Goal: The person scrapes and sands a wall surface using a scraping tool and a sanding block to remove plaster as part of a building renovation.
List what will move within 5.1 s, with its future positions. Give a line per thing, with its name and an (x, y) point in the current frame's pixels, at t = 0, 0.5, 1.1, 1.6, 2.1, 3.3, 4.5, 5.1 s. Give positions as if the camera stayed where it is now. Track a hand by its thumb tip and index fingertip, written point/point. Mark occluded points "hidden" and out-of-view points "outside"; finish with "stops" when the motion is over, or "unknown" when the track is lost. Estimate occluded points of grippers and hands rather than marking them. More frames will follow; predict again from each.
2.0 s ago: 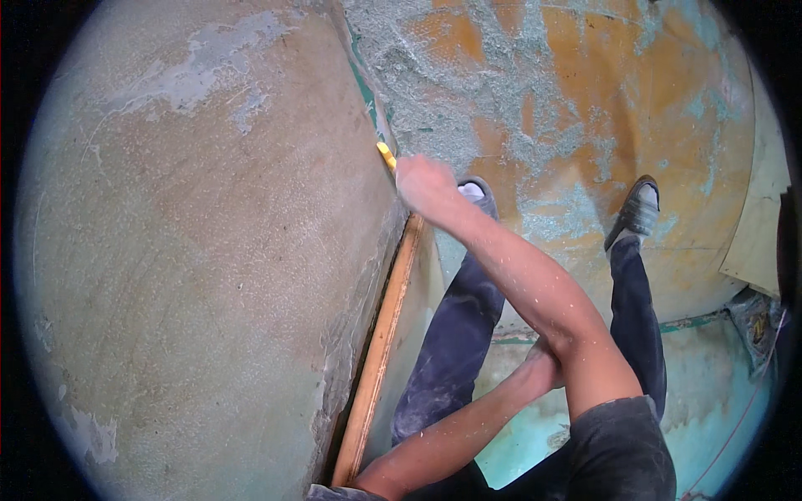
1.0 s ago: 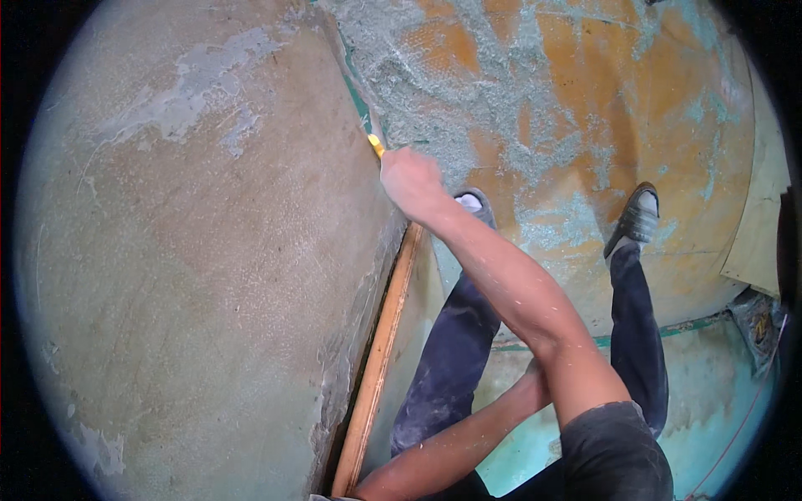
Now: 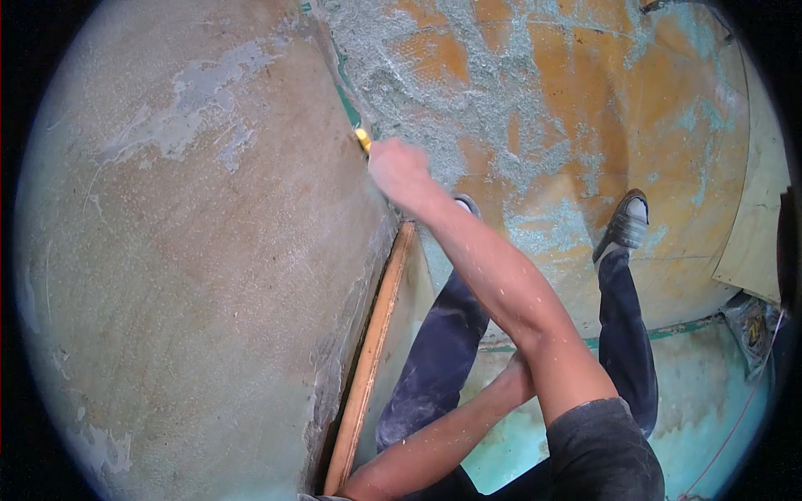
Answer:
yellow plastic scraper: (366, 143) (364, 135) (370, 115) (367, 135) (358, 134) (372, 127) (370, 136) (372, 174)
left hand: (560, 368)/(567, 349) (556, 332)/(573, 334) (574, 356)/(577, 338) (577, 353)/(582, 342) (582, 352)/(585, 334) (574, 344)/(586, 339) (572, 351)/(575, 342) (575, 355)/(585, 340)
right hand: (379, 158)/(382, 161) (375, 151)/(380, 155) (378, 129)/(383, 134) (377, 144)/(382, 149) (372, 138)/(378, 143) (382, 140)/(387, 145) (381, 148)/(385, 153) (385, 193)/(389, 187)

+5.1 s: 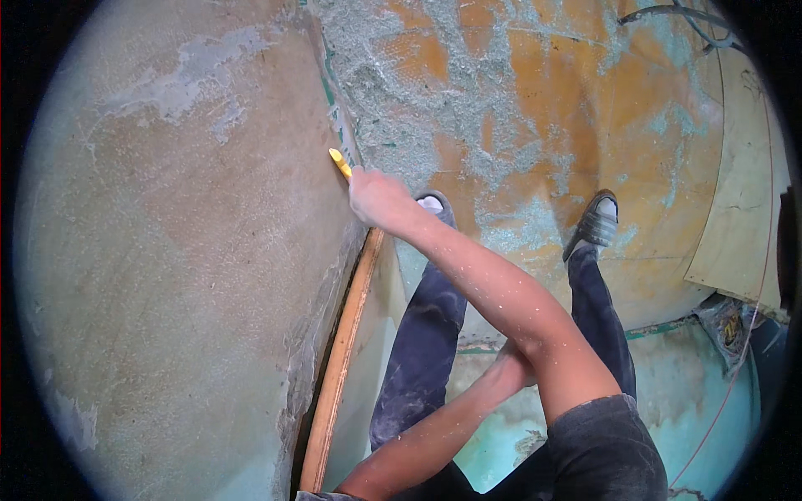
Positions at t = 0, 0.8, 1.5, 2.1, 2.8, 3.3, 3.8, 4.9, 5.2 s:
yellow plastic scraper: (345, 168) (355, 141) (364, 146) (402, 182) (353, 171) (355, 165) (364, 216) (368, 191) (369, 190)
left hand: (546, 346)/(555, 331) (557, 351)/(561, 344) (556, 345)/(562, 333) (566, 370)/(564, 361) (558, 344)/(568, 342) (542, 332)/(566, 329) (543, 351)/(559, 341) (544, 353)/(553, 342) (558, 368)/(557, 356)
right hand: (357, 186)/(361, 181) (360, 158)/(367, 161) (369, 150)/(376, 148) (417, 181)/(413, 191) (362, 186)/(374, 193) (362, 167)/(377, 175) (374, 223)/(381, 219) (376, 188)/(386, 194) (376, 193)/(384, 201)

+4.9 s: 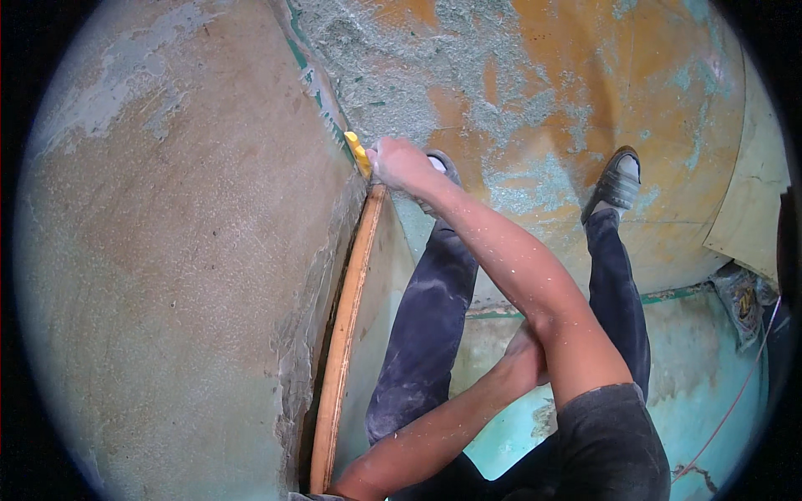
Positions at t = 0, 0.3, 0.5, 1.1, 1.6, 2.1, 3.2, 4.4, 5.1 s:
yellow plastic scraper: (362, 157) (364, 155) (368, 165) (376, 168) (374, 153) (368, 149) (369, 148) (373, 178) (315, 91)
left hand: (567, 338)/(577, 324) (580, 352)/(580, 337) (576, 348)/(576, 332) (581, 347)/(576, 335) (565, 351)/(570, 326) (560, 342)/(570, 327) (569, 331)/(579, 316) (568, 337)/(574, 317) (593, 336)/(598, 312)
right hand: (371, 152)/(384, 157) (371, 158)/(382, 166) (378, 174)/(385, 176) (389, 174)/(396, 179) (380, 159)/(387, 163) (369, 162)/(380, 164) (369, 151)/(382, 155) (382, 184)/(389, 188) (333, 103)/(343, 109)

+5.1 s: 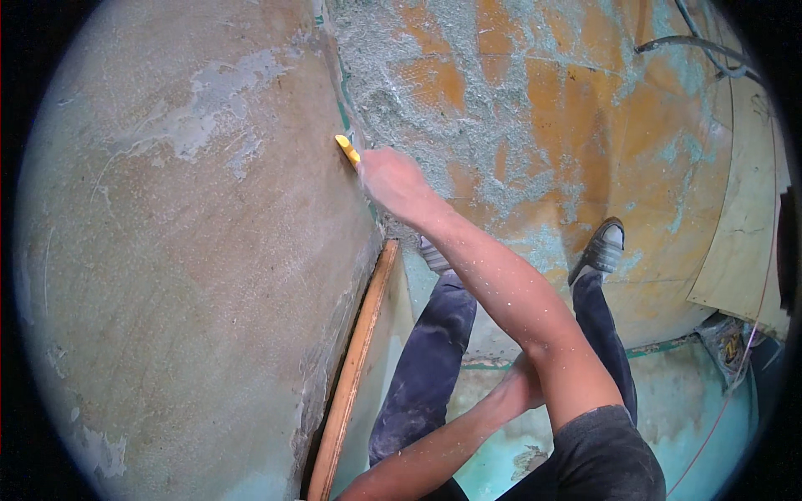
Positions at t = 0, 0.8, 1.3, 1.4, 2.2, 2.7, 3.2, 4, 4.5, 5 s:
yellow plastic scraper: (352, 154) (356, 156) (363, 149) (356, 157) (364, 146) (351, 171) (366, 183) (369, 160) (374, 212) (368, 200)
left hand: (568, 377)/(573, 358) (559, 368)/(565, 359) (563, 371)/(567, 344) (563, 369)/(572, 351) (557, 364)/(565, 359) (561, 377)/(572, 358) (549, 373)/(554, 367) (555, 389)/(561, 377) (566, 365)/(568, 355) (556, 392)/(565, 372)
right hand: (367, 169)/(373, 174) (360, 176)/(367, 181) (369, 166)/(373, 170) (367, 167)/(371, 171) (372, 163)/(375, 166) (367, 179)/(373, 183) (373, 190)/(380, 193) (368, 182)/(375, 186) (386, 230)/(387, 219) (375, 212)/(381, 218)

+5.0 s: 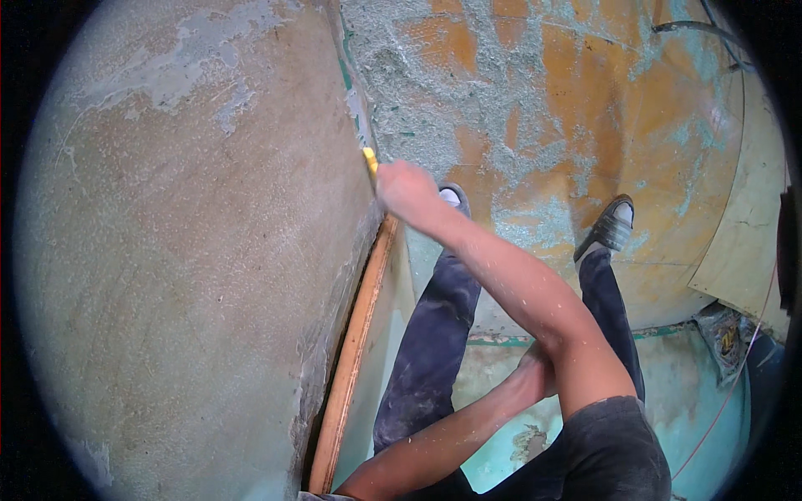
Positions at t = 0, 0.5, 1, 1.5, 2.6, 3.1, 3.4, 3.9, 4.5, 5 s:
yellow plastic scraper: (373, 164) (380, 168) (378, 161) (381, 156) (367, 154) (369, 157) (372, 146) (376, 149) (369, 130) (380, 128)
left hand: (568, 374)/(577, 353) (577, 341)/(583, 335) (570, 337)/(585, 337) (578, 321)/(598, 321) (561, 356)/(571, 341) (576, 354)/(582, 338) (573, 359)/(580, 345) (575, 360)/(581, 342) (575, 350)/(581, 337) (567, 329)/(579, 324)
right hand: (381, 177)/(387, 183) (386, 185)/(391, 189) (383, 186)/(389, 188) (386, 177)/(389, 180) (371, 172)/(376, 174) (378, 173)/(383, 176) (379, 165)/(385, 166) (380, 167)/(389, 171) (377, 146)/(384, 151) (383, 143)/(387, 147)

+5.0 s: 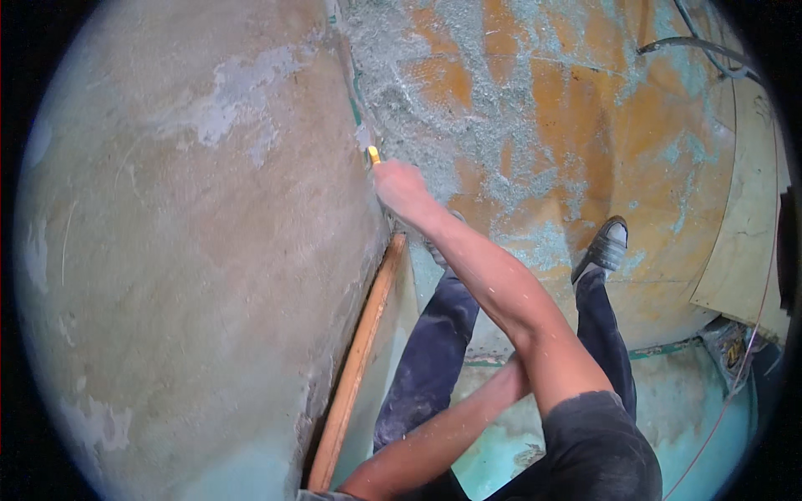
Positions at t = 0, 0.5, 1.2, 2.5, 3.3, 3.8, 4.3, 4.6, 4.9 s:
yellow plastic scraper: (376, 159) (570, 283) (639, 419) hidden (333, 35) (315, 43) (325, 50) (337, 43) (339, 38)
left hand: (551, 343)/(564, 338) (553, 379)/(544, 366) (572, 434)/(571, 411) unknown
right hand: (379, 173)/(383, 177) (581, 295)/(573, 276) (651, 426)/(633, 425) unknown

